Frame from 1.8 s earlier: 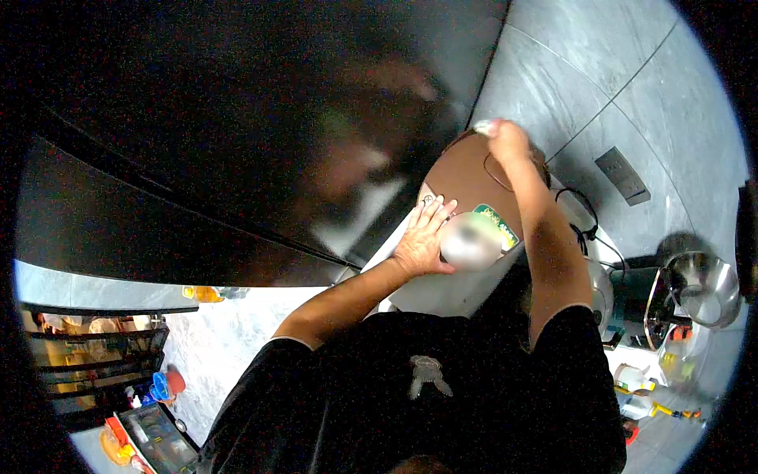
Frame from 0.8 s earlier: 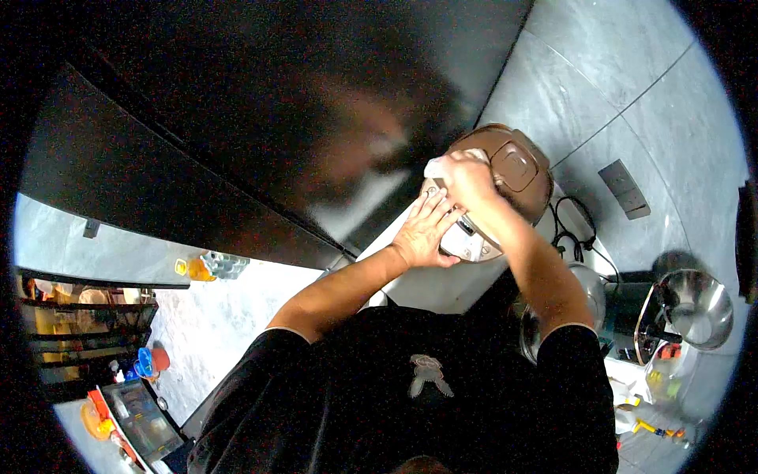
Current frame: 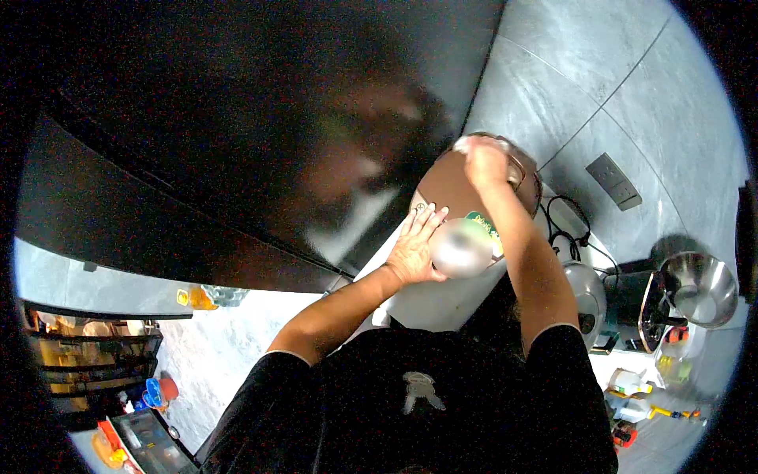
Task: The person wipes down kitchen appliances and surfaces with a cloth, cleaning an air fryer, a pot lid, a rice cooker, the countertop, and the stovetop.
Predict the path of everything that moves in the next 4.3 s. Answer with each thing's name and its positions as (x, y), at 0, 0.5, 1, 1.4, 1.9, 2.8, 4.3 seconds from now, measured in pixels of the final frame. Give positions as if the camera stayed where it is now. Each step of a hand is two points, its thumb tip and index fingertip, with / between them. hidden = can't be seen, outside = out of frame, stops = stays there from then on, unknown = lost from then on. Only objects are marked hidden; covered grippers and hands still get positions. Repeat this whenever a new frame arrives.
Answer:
striped beige cleaning cloth: (469, 145) (421, 175) (472, 142) (515, 147) (521, 154) (496, 202) (504, 224)
right hand: (474, 151)/(473, 146) (425, 179)/(423, 174) (476, 149)/(472, 144) (524, 148)/(522, 146) (530, 161)/(528, 152) (492, 222)/(493, 206) (488, 249)/(496, 229)

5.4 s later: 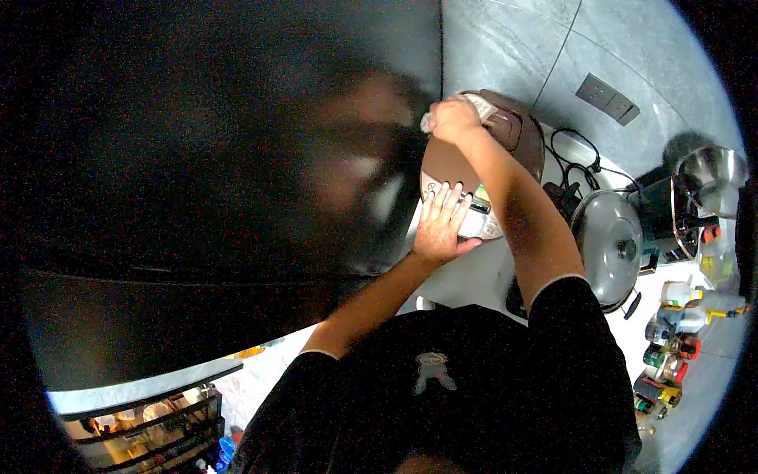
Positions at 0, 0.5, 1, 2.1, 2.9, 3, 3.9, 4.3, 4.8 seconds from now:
striped beige cleaning cloth: (471, 108) (460, 112) (444, 191) (484, 247) (487, 262) (463, 282) (474, 252) (505, 272) (523, 243)
left hand: (479, 242)/(465, 197) (480, 243)/(466, 196) (417, 180)/(411, 170) (454, 165)/(451, 142) (425, 217)/(423, 206) (445, 254)/(442, 255) (452, 229)/(468, 219) (501, 270)/(503, 260) (519, 254)/(523, 241)
right hand: (430, 121)/(440, 119) (422, 138)/(431, 133) (427, 233)/(422, 219) (496, 232)/(499, 227) (508, 246)/(491, 239) (477, 261)/(461, 262) (545, 339)/(537, 334) (582, 351)/(577, 345) (584, 377)/(589, 373)

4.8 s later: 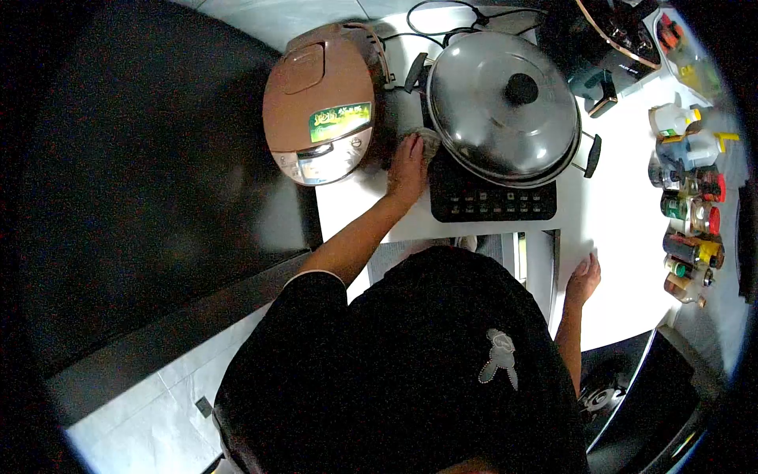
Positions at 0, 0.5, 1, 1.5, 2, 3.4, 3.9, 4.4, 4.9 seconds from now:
striped beige cleaning cloth: (422, 143) (411, 108) (408, 157) (398, 177) (401, 194) (407, 138) (403, 166) (355, 194) (345, 195)
left hand: (422, 157)/(420, 142) (417, 118)/(413, 101) (423, 179)/(422, 156) (419, 203)/(417, 190) (414, 230)/(422, 218) (422, 151)/(420, 130) (412, 180)/(414, 161) (352, 203)/(360, 195) (339, 190)/(334, 179)

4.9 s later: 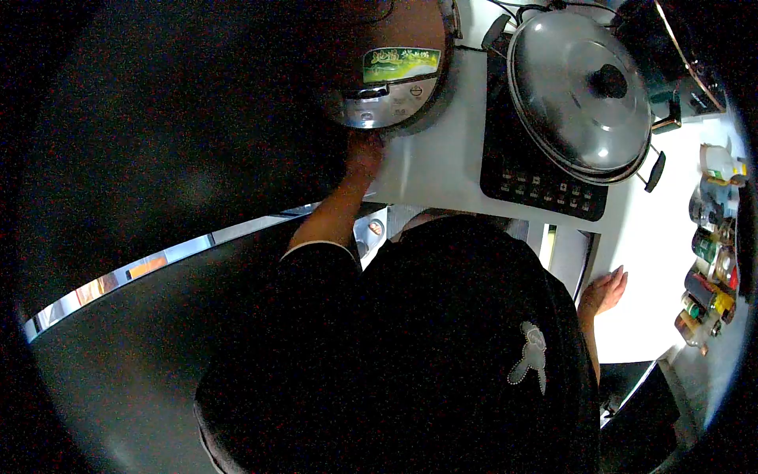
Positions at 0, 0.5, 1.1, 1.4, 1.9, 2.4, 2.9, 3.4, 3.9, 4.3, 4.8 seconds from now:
striped beige cleaning cloth: (385, 148) (374, 147) (374, 157) (381, 180) (377, 180) (377, 168) (420, 161) (408, 153) (434, 141) (449, 121) (427, 175)
left hand: (379, 141)/(375, 130) (390, 156)/(381, 137) (389, 171)/(384, 156) (403, 188)/(392, 173) (398, 183)/(381, 171) (400, 181)/(390, 163) (425, 184)/(432, 171) (426, 184)/(431, 168) (448, 170)/(455, 154) (468, 149)/(473, 132) (420, 213)/(430, 209)

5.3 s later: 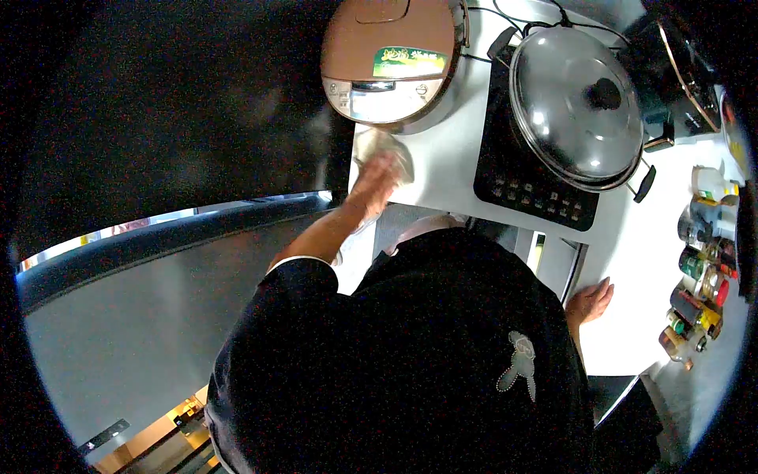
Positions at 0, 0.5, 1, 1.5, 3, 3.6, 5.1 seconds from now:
striped beige cleaning cloth: (383, 156) (405, 178) (487, 218) (525, 232) (608, 189) (635, 199) (683, 179)
left hand: (394, 186)/(399, 169) (404, 211)/(416, 199) (472, 229)/(494, 223) (519, 245)/(534, 231) (618, 194)/(612, 166) (635, 225)/(644, 199) (677, 195)/(688, 189)
right hand: (597, 288)/(609, 277) (596, 290)/(610, 280) (596, 291)/(610, 281) (596, 290)/(612, 285) (594, 290)/(608, 280) (593, 290)/(609, 280) (617, 348)/(627, 352)

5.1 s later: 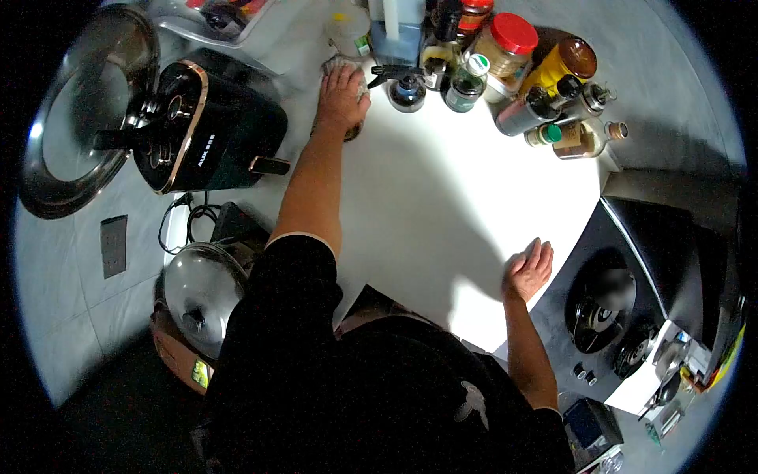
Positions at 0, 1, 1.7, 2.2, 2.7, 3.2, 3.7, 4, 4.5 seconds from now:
striped beige cleaning cloth: (343, 83) (428, 163) (464, 150) (448, 145) (482, 145) (469, 162) (512, 209) (534, 215) (581, 168)
left hand: (364, 97)/(360, 72) (442, 199)/(454, 168) (473, 186)/(486, 156) (465, 177)/(463, 141) (496, 181)/(504, 146) (483, 187)/(482, 156) (514, 240)/(527, 215) (532, 242)/(549, 224) (593, 188)/(596, 162)
right hand: (525, 255)/(540, 239) (526, 257)/(542, 241) (525, 257)/(542, 241) (527, 258)/(544, 241) (527, 257)/(543, 241) (526, 258)/(544, 242) (529, 261)/(544, 246) (559, 280)/(574, 266) (556, 279)/(573, 264)

